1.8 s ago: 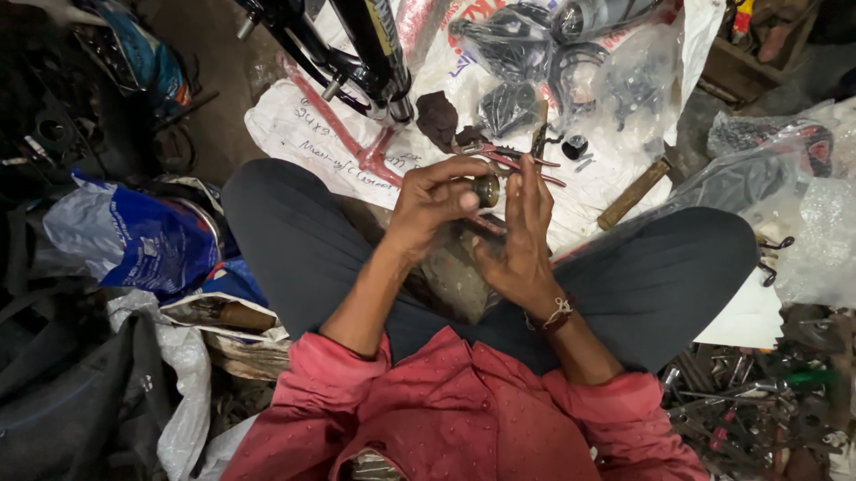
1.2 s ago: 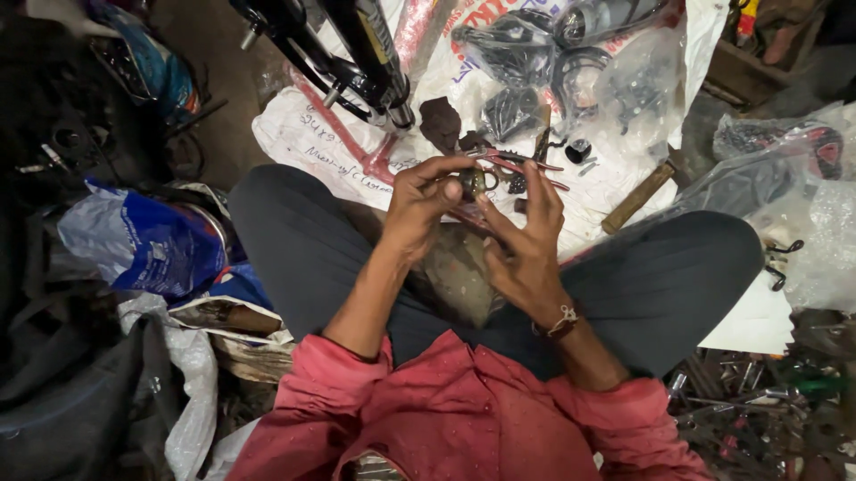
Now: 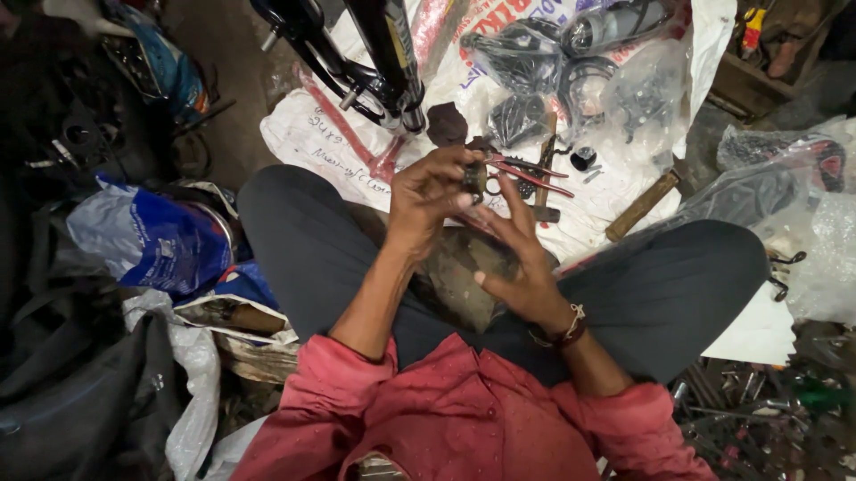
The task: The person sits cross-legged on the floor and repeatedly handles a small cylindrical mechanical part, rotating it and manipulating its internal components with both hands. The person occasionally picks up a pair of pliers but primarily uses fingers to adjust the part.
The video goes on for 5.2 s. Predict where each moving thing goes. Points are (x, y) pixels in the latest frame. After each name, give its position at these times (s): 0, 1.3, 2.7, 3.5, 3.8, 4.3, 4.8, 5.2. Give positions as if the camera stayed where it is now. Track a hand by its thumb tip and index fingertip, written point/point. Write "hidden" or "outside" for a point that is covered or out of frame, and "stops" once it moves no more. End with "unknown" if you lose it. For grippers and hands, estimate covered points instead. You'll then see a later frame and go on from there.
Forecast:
small cylindrical metal bearing cup: (475, 178) (492, 203) (490, 197) (449, 273) (472, 256) (485, 187) (473, 177) (485, 184)
left hand: (472, 203)/(460, 178) (481, 198)/(494, 176) (478, 189)/(497, 178) (435, 290)/(446, 255) (461, 270)/(473, 241) (486, 212)/(478, 174) (474, 198)/(465, 160) (485, 205)/(476, 171)
right hand: (476, 273)/(487, 201) (496, 244)/(498, 205) (497, 250)/(500, 201) (456, 324)/(445, 275) (511, 302)/(487, 259) (499, 265)/(514, 172) (476, 251)/(493, 186) (503, 234)/(501, 178)

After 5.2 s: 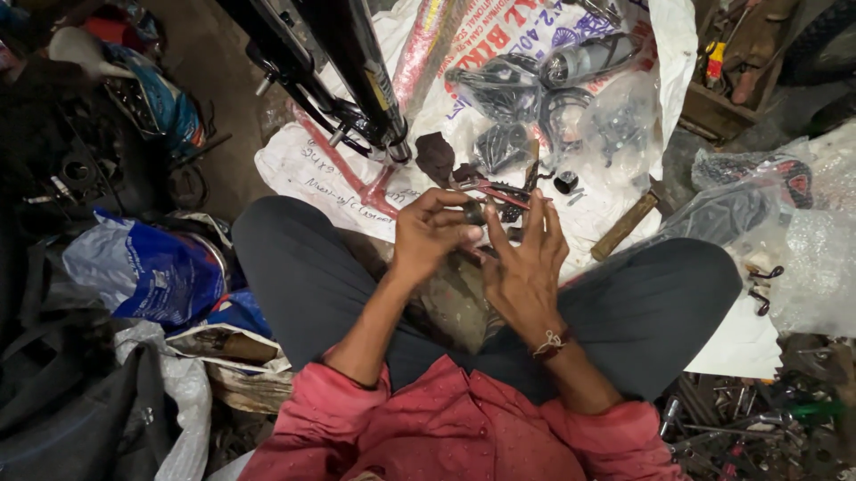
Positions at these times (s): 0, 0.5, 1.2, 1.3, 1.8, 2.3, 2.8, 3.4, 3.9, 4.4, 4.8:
small cylindrical metal bearing cup: (475, 212) (468, 209) (456, 206) (462, 209) (476, 222) (459, 201) (476, 220) (453, 216) (460, 244) (460, 230) (458, 221)
left hand: (475, 232)/(466, 201) (470, 224)/(459, 195) (456, 225)/(449, 191) (456, 223)/(458, 188) (466, 240)/(472, 206) (458, 219)/(451, 186) (458, 206)/(478, 208) (438, 190)/(456, 212) (460, 212)/(465, 241) (454, 208)/(469, 223) (445, 204)/(468, 206)
right hand: (493, 258)/(489, 207) (495, 258)/(483, 216) (472, 281)/(483, 214) (479, 277)/(491, 213) (470, 285)/(477, 225) (498, 286)/(493, 206) (458, 284)/(499, 206) (490, 268)/(473, 224) (494, 267)/(471, 246) (482, 275)/(460, 241) (477, 272)/(476, 229)

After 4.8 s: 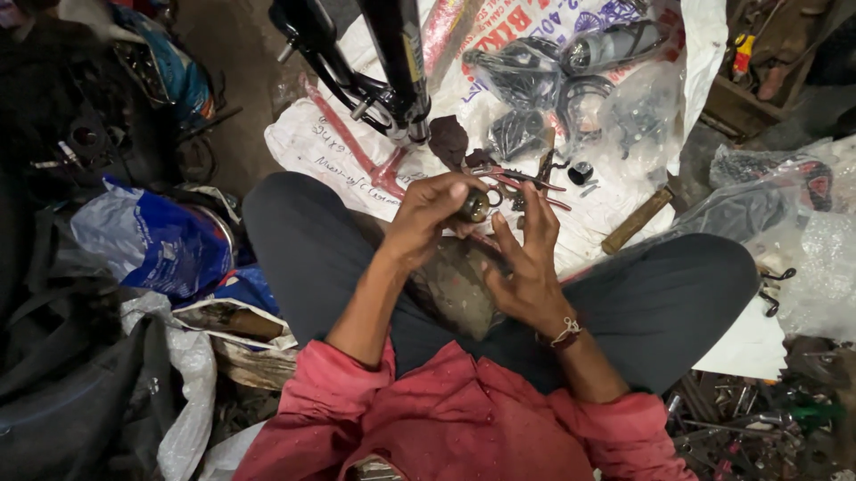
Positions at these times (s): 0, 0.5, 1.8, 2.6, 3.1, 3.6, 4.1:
small cylindrical metal bearing cup: (473, 204) (471, 195) (467, 180) (492, 204) (485, 204) (491, 208) (485, 194)
left hand: (462, 186)/(484, 190) (458, 185)/(477, 174) (468, 203)/(464, 184) (486, 206)/(499, 181) (468, 188)/(494, 194) (483, 217)/(493, 186) (481, 220)/(475, 197)
right hand: (490, 258)/(493, 213) (498, 254)/(483, 216) (508, 287)/(494, 201) (479, 254)/(514, 195) (501, 247)/(501, 214) (477, 270)/(495, 205) (481, 259)/(527, 191)

